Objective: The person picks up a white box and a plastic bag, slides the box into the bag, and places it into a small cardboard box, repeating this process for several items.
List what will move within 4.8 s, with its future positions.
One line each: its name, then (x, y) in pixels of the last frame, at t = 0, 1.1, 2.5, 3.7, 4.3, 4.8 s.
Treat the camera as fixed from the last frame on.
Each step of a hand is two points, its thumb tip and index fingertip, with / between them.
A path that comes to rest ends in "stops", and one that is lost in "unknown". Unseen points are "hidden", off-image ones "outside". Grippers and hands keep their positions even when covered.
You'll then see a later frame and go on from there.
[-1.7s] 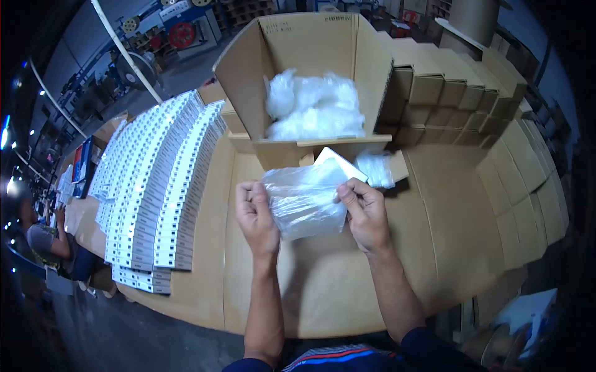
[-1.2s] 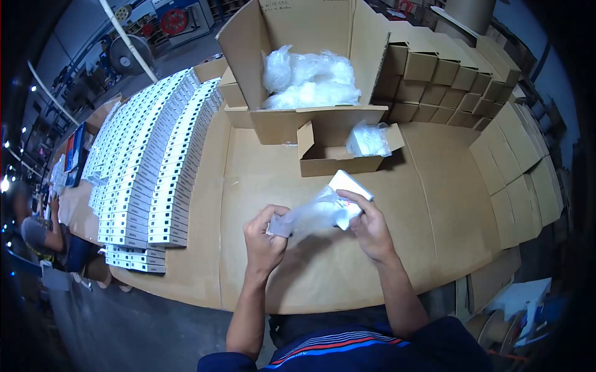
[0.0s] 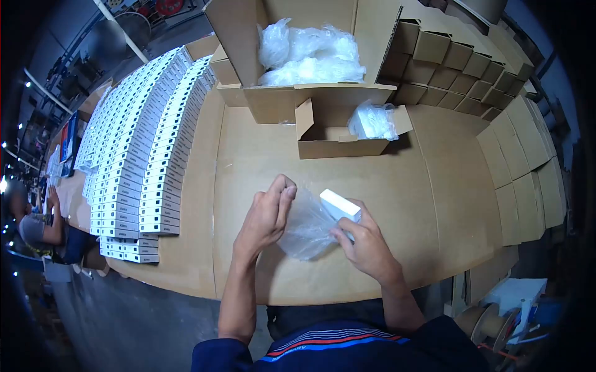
white square box with logo: (340, 209) (347, 197) (352, 189) (300, 195) (305, 214) (315, 228)
clear plastic bag: (306, 226) (311, 211) (310, 222) (307, 222) (305, 210) (315, 223)
left hand: (293, 188)/(292, 191) (312, 230)/(291, 196) (316, 230)/(301, 214) (276, 207)/(289, 197) (271, 210)/(270, 186) (298, 216)/(310, 214)
right hand: (332, 232)/(336, 227) (344, 217)/(344, 216) (365, 200)/(366, 185) (327, 205)/(326, 197) (329, 212)/(336, 197) (333, 219)/(336, 215)

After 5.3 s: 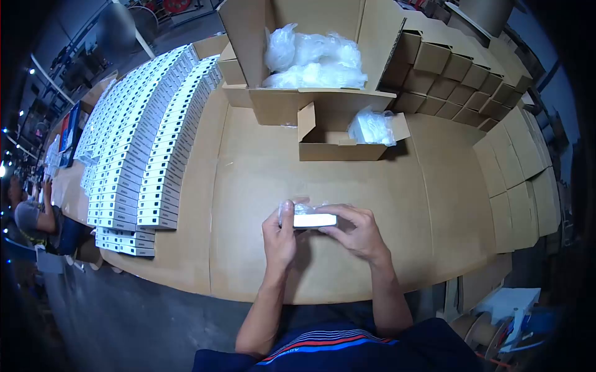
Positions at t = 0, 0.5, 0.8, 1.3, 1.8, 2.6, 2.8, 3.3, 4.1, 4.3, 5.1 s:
white square box with logo: (312, 221) (312, 220) (347, 164) (363, 118) (356, 126) stops
clear plastic bag: (310, 217) (310, 222) (346, 164) (363, 117) (356, 125) stops
white square box with logo: hidden hidden hidden hidden hidden (153, 224) (153, 224) (156, 231) (239, 180) (301, 111) (356, 33)
left hand: (287, 203)/(298, 197) (309, 225)/(308, 213) (323, 195)/(313, 159) (316, 177)/(303, 139) (318, 172)/(299, 138) (220, 230)/(212, 218) (174, 244)/(152, 234) (168, 245)/(153, 231) (240, 212)/(221, 202) (264, 120)/(252, 115) (299, 27)/(295, 30)
right hand: (325, 228)/(321, 211) (334, 227)/(333, 215) (365, 176)/(371, 169) (364, 135)/(370, 126) (356, 135)/(361, 135) (284, 180)/(289, 145) (211, 232)/(188, 207) (181, 228)/(157, 214) (239, 180)/(227, 173) (305, 117)/(291, 110) (347, 41)/(344, 26)

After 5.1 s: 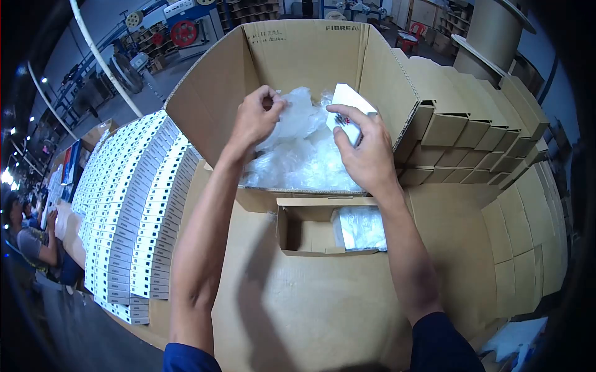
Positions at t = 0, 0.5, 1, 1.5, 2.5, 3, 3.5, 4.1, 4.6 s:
white square box with logo: (350, 113) (314, 156) (334, 292) (340, 309) (346, 311) (344, 309) (349, 309) (296, 330) (302, 318)
clear plastic bag: (296, 113) (259, 176) (286, 302) (297, 323) (299, 314) (302, 311) (291, 328) (297, 341) (298, 340)
left hand: (281, 102)/(277, 105) (232, 114)/(236, 108) (255, 321)/(237, 312) (279, 327)/(264, 320) (235, 297)/(233, 288) (277, 326)/(282, 324) (298, 342)/(286, 324) (298, 348)/(291, 330) (300, 347)/(293, 326)
right hand: (336, 132)/(333, 109) (294, 180)/(303, 168) (304, 324)/(315, 321) (314, 333)/(321, 330) (327, 333)/(333, 331) (323, 325)/(321, 324) (346, 325)/(343, 315) (309, 342)/(323, 331) (304, 331)/(308, 324)

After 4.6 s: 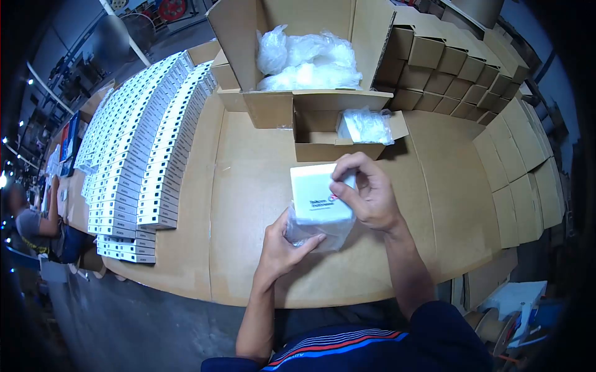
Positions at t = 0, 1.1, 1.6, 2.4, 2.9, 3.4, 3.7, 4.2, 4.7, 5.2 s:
white square box with logo: (322, 195) (307, 213) (310, 213) (308, 224) (310, 226) (329, 137) (322, 123) (342, 126) stops
clear plastic bag: (319, 226) (306, 210) (309, 210) (305, 219) (308, 229) (328, 134) (320, 120) (341, 125) stops
left hand: (323, 233)/(313, 212) (275, 212)/(272, 188) (299, 223)/(290, 195) (278, 209)/(294, 206) (304, 235)/(302, 223) (300, 196)/(288, 162) (304, 169)/(296, 133) (306, 169)/(287, 134) (286, 189)/(263, 152) (171, 238)/(153, 224)
right hand: (330, 189)/(334, 176) (332, 207)/(338, 198) (323, 213)/(333, 207) (322, 232)/(315, 214) (324, 233)/(317, 216) (350, 157)/(358, 147) (338, 139)/(340, 133) (341, 136)/(346, 132) (343, 136)/(349, 136) (210, 217)/(189, 193)

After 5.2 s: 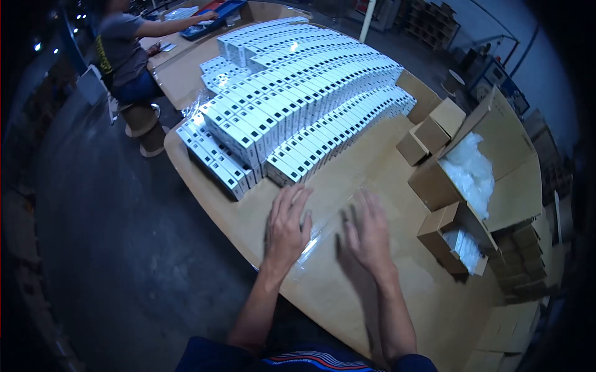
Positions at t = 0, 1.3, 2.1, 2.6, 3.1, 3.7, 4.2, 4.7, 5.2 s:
white square box with logo: (281, 175) (419, 220) (525, 194) (519, 180) (526, 178) (495, 268) (450, 293) (450, 296) (451, 290)
clear plastic bag: hidden hidden (494, 166) (495, 163) (503, 165) (451, 269) (422, 272) stops
left hand: (307, 213)/(309, 189) (390, 246)/(398, 238) (491, 157)/(487, 152) (497, 137)/(493, 136) (506, 146)/(497, 140) (446, 248)/(447, 240) (436, 242)/(442, 222) (446, 249)/(441, 237) (408, 273)/(414, 261)
right hand: (352, 226)/(359, 195) (408, 225)/(401, 214) (508, 190)/(513, 180) (506, 171)/(504, 174) (509, 174)/(512, 171) (476, 272)/(473, 262) (423, 298)/(427, 297) (425, 299)/(426, 297) (429, 291)/(428, 288)

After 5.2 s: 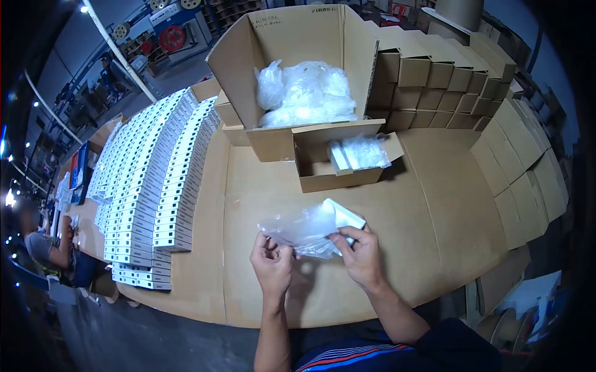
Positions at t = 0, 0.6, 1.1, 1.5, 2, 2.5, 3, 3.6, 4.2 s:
white square box with logo: (342, 220) (341, 222) (316, 220) (318, 225) (311, 238) (314, 247) (312, 240) (306, 246) (313, 252)
clear plastic bag: (301, 232) (301, 240) (312, 252) (316, 251) (315, 258) (314, 244) (309, 238) (304, 244) (311, 251)
left hand: (289, 242)/(283, 229) (313, 249)/(297, 229) (317, 255)/(306, 236) (318, 252)/(310, 234) (290, 248)/(301, 241) (281, 247)/(295, 228) (299, 243)/(294, 224) (279, 236)/(294, 239) (310, 259)/(307, 245)
right hand: (329, 237)/(331, 233) (347, 236)/(334, 225) (335, 217)/(349, 200) (329, 210)/(335, 202) (339, 244)/(334, 236) (339, 235)/(333, 227) (324, 245)/(324, 229) (324, 254)/(321, 246) (322, 259)/(315, 244)

